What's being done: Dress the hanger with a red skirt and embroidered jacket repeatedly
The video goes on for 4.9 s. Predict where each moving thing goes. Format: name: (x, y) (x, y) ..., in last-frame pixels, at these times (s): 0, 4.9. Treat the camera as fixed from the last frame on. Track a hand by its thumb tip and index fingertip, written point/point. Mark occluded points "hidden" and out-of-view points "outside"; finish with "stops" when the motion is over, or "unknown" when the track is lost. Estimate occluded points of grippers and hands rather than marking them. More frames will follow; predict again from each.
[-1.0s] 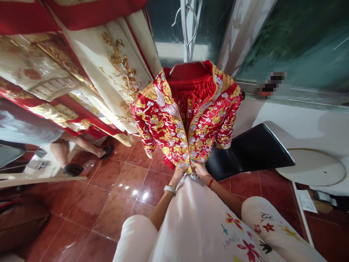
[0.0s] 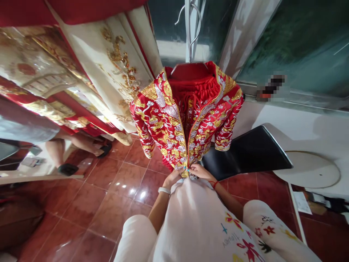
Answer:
left hand: (186, 169)/(187, 165) (185, 161)/(182, 161)

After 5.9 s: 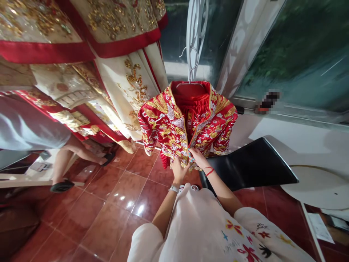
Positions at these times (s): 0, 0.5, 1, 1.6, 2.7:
left hand: (187, 162)/(182, 157) (189, 148)/(188, 149) (187, 144)/(188, 145) (191, 144)/(191, 146) (143, 105)/(145, 106)
right hand: (187, 150)/(190, 155) (189, 144)/(192, 149) (188, 138)/(193, 143) (190, 119)/(195, 125) (232, 99)/(230, 98)

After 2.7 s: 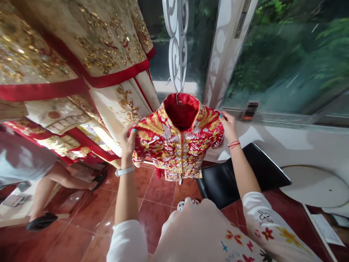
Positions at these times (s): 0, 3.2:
left hand: (135, 125)/(138, 125) (163, 173)/(163, 170)
right hand: (217, 113)/(215, 112) (195, 138)/(192, 131)

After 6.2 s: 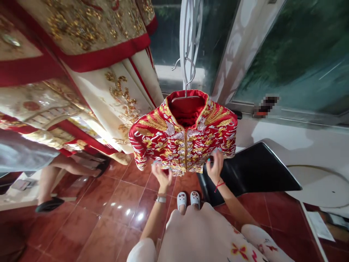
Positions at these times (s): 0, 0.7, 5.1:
left hand: (169, 164)/(165, 157) (167, 160)/(174, 153) (177, 147)/(172, 137)
right hand: (207, 156)/(209, 149) (199, 155)/(193, 149) unknown

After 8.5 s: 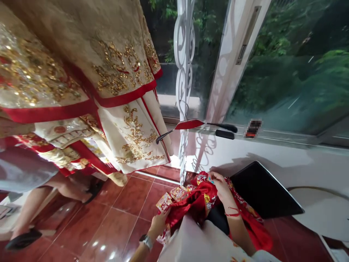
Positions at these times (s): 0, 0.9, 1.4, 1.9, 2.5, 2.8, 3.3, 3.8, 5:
red pleated skirt with embroidered panels: (188, 204) (195, 224) (189, 218) (185, 191) (177, 169) (180, 169) (177, 177) (170, 174) (191, 175)
red and black clothes hanger: (189, 124) (189, 124) (189, 124) (189, 124) (183, 124) (184, 128) (179, 128) (177, 127) (183, 129)
right hand: (210, 179)/(212, 181) (245, 228)/(238, 213) (225, 198)/(216, 202) (217, 148)/(219, 128) (214, 133)/(210, 125) (217, 136)/(213, 126) (209, 144)/(208, 132) (206, 145)/(205, 133) (227, 144)/(224, 144)

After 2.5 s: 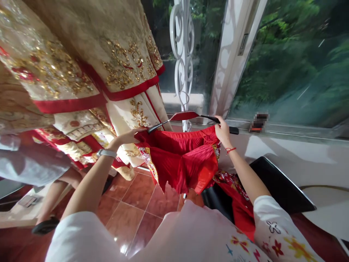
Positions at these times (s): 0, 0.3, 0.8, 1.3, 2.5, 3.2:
red pleated skirt with embroidered panels: (180, 160) (182, 159) (179, 166) (173, 165) (193, 165) (189, 169)
left hand: (139, 140)/(148, 129) (145, 132)/(153, 120) (162, 136)/(159, 116) (195, 187)/(203, 171) (163, 130)/(163, 129) (160, 134)/(162, 132)
right hand: (216, 125)/(212, 117) (219, 128)/(215, 118) (211, 136)/(210, 125) (208, 137)/(207, 126) (229, 136)/(226, 136) (220, 120)/(208, 122)

